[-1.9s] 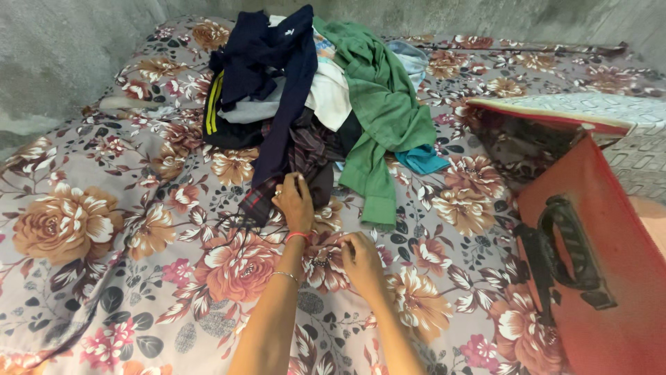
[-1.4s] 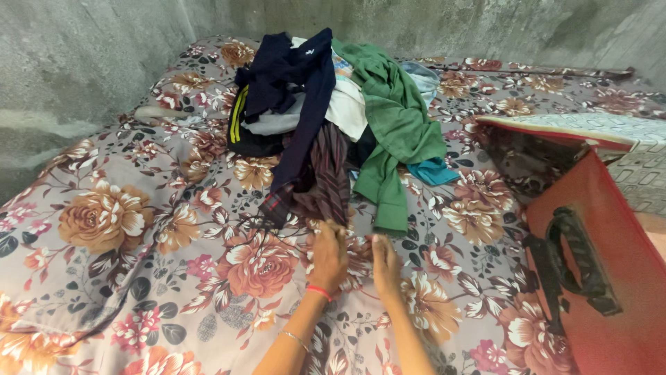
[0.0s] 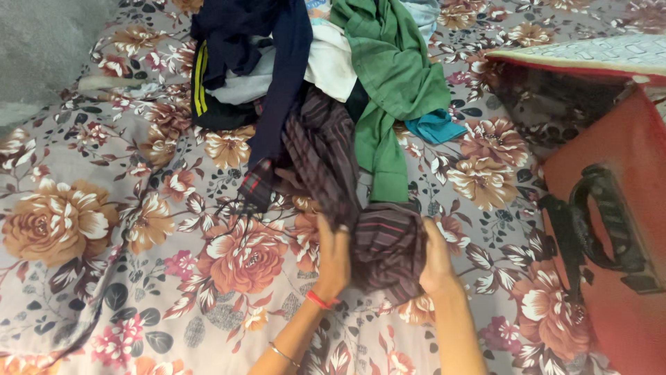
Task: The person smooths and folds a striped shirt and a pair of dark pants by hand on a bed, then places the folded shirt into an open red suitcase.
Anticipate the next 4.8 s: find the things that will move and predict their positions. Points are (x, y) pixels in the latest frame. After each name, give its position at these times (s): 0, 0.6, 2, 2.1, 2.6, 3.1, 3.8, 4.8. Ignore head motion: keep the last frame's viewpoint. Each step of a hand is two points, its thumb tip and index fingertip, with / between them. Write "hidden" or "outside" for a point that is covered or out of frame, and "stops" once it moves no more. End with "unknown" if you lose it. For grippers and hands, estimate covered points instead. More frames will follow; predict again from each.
dark striped shirt: (354, 203) (368, 224) (355, 231) (380, 236) (362, 224) (361, 192) (339, 195) (379, 230)
left hand: (345, 236)/(341, 216) (348, 238)/(377, 233) (329, 255)/(333, 227) (329, 253)/(333, 232) (306, 248)/(298, 229) (292, 219)/(279, 198) (252, 234)/(240, 214) (277, 228)/(263, 228)
right hand: (423, 217)/(401, 214) (445, 221)/(442, 225) (412, 241)/(424, 228) (451, 236)/(480, 233) (404, 255)/(422, 223) (442, 211)/(468, 184) (437, 222)/(475, 210) (487, 239)/(506, 235)

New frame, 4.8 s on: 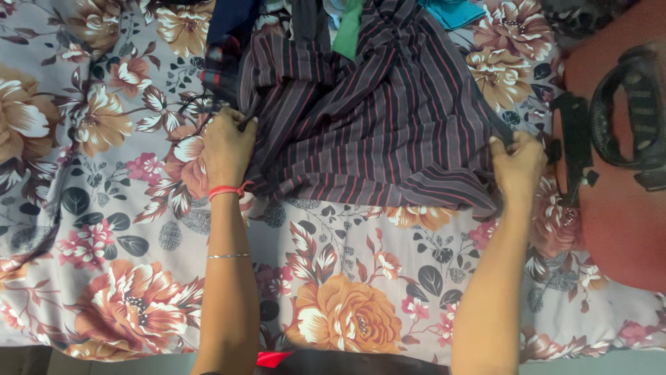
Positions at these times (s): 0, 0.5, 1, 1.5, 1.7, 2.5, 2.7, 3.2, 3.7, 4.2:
dark striped shirt: (375, 125) (354, 126) (349, 125) (339, 126) (337, 128) (342, 116) stops
left hand: (255, 118)/(239, 118) (219, 106)/(204, 100) (258, 117)/(244, 112) (204, 82)/(180, 61) (197, 94)/(158, 88) (208, 80)/(162, 58) (255, 90)/(239, 72) (330, 215)/(320, 183) (203, 188)/(203, 167) (171, 189)/(172, 178)
right hand: (493, 139)/(515, 135) (488, 124)/(500, 123) (406, 200)/(402, 187) (404, 173)/(399, 173) (449, 132)/(469, 122) (467, 105)/(470, 102) (415, 133)/(424, 135) (359, 199)/(362, 181) (368, 204)/(368, 185) (448, 194)/(439, 173)

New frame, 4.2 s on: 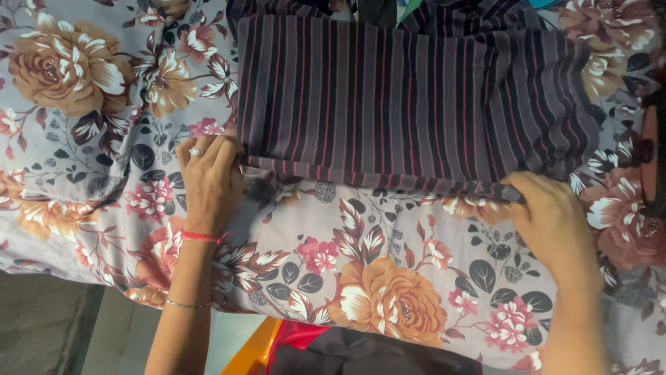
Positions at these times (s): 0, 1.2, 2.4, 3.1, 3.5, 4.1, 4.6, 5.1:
dark striped shirt: (411, 104) (406, 130) (411, 129) (416, 112) (411, 109) (403, 117) (403, 119) (400, 126)
left hand: (233, 162)/(236, 151) (200, 155)/(204, 154) (339, 225)/(331, 205) (343, 142)/(338, 137) (462, 214)/(468, 174) (512, 217)/(530, 184) (513, 231)/(535, 198) (526, 168)/(518, 154)
right hand: (517, 201)/(510, 177) (481, 243)/(510, 221) (531, 255)/(541, 216) (571, 178)/(599, 143) (630, 188)/(631, 184) (618, 230)/(609, 243) (636, 205)/(615, 214) (638, 170)/(638, 168)

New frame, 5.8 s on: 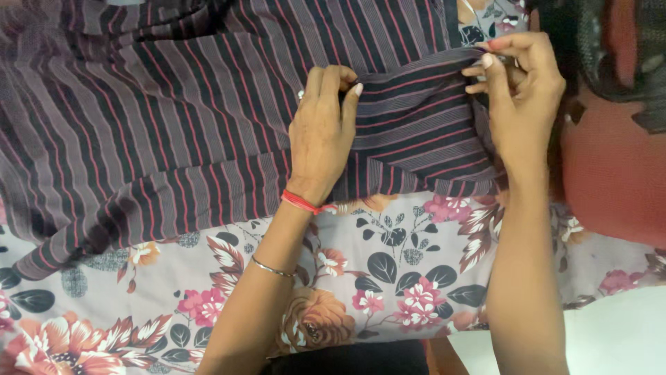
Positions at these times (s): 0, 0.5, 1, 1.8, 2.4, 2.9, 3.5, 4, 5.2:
dark striped shirt: (250, 115) (244, 114) (251, 110) (251, 112) (246, 112) (248, 112) (247, 110) (246, 114) (228, 117)
left hand: (357, 85)/(349, 79) (349, 96)/(343, 84) (345, 91)/(341, 81) (347, 92)/(341, 85) (344, 90)/(339, 82) (344, 89)/(338, 80) (434, 157)/(435, 111) (447, 210)/(466, 154) (335, 95)/(328, 87)
right hand: (489, 57)/(496, 48) (463, 123)/(487, 123) (483, 109)/(494, 109) (481, 106)/(495, 110) (470, 86)/(487, 87) (471, 128)/(493, 132) (516, 86)/(516, 96) (486, 176)/(504, 150) (451, 68)/(467, 63)

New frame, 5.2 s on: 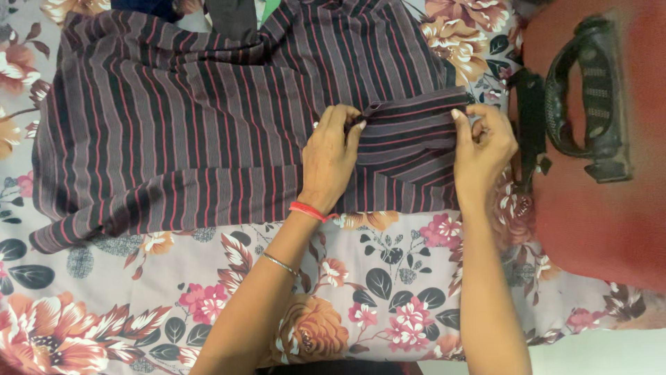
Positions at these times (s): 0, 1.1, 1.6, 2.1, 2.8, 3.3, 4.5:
dark striped shirt: (260, 130) (247, 129) (251, 128) (266, 127) (248, 122) (236, 123) (242, 122)
left hand: (360, 123)/(355, 116) (349, 124)/(345, 116) (315, 125)/(325, 112) (292, 177)/(285, 151) (96, 202)/(84, 205) (62, 152)/(33, 148) (68, 178)/(30, 163)
right hand: (457, 114)/(470, 112) (443, 114)/(456, 118) (428, 132)/(432, 115) (386, 153)/(397, 120) (226, 158)/(237, 148) (249, 156)/(247, 151) (254, 157)/(252, 150)

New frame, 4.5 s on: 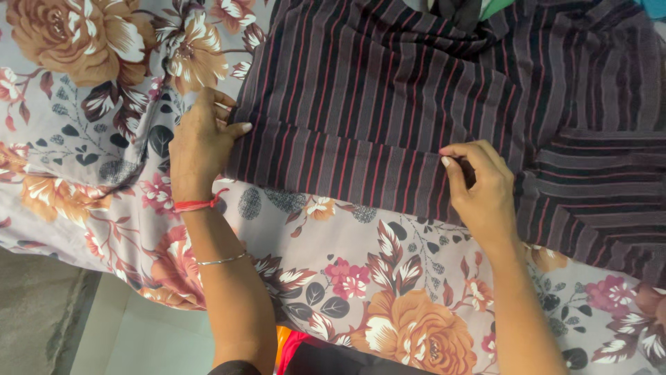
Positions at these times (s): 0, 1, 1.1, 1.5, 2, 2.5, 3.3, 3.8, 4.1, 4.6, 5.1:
dark striped shirt: (447, 120) (455, 121) (457, 121) (469, 122) (479, 128) (464, 162) (454, 189) (448, 186) (449, 191) (443, 189) (420, 189)
dark grey-brown garment: (458, 12) (458, 12) (458, 12) (458, 12) (458, 12) (458, 12) (458, 12) (458, 12) (458, 12) outside outside
left hand: (248, 129)/(224, 106) (260, 114)/(228, 109) (270, 107)/(227, 85) (392, 223)/(422, 145) (280, 185)/(327, 133) (253, 224)/(304, 185) (422, 148)/(401, 89) (362, 76)/(335, 45) (275, 47)/(248, 35) (285, 45)/(263, 41) (271, 38)/(243, 9)
right hand: (446, 159)/(446, 151) (400, 206)/(373, 167) (401, 206)/(380, 163) (499, 231)/(507, 177) (620, 246)/(618, 184) (659, 317)/(627, 245) (572, 169)/(607, 126) (563, 140)/(600, 112) (461, 66)/(476, 33) (349, 28)/outside outside

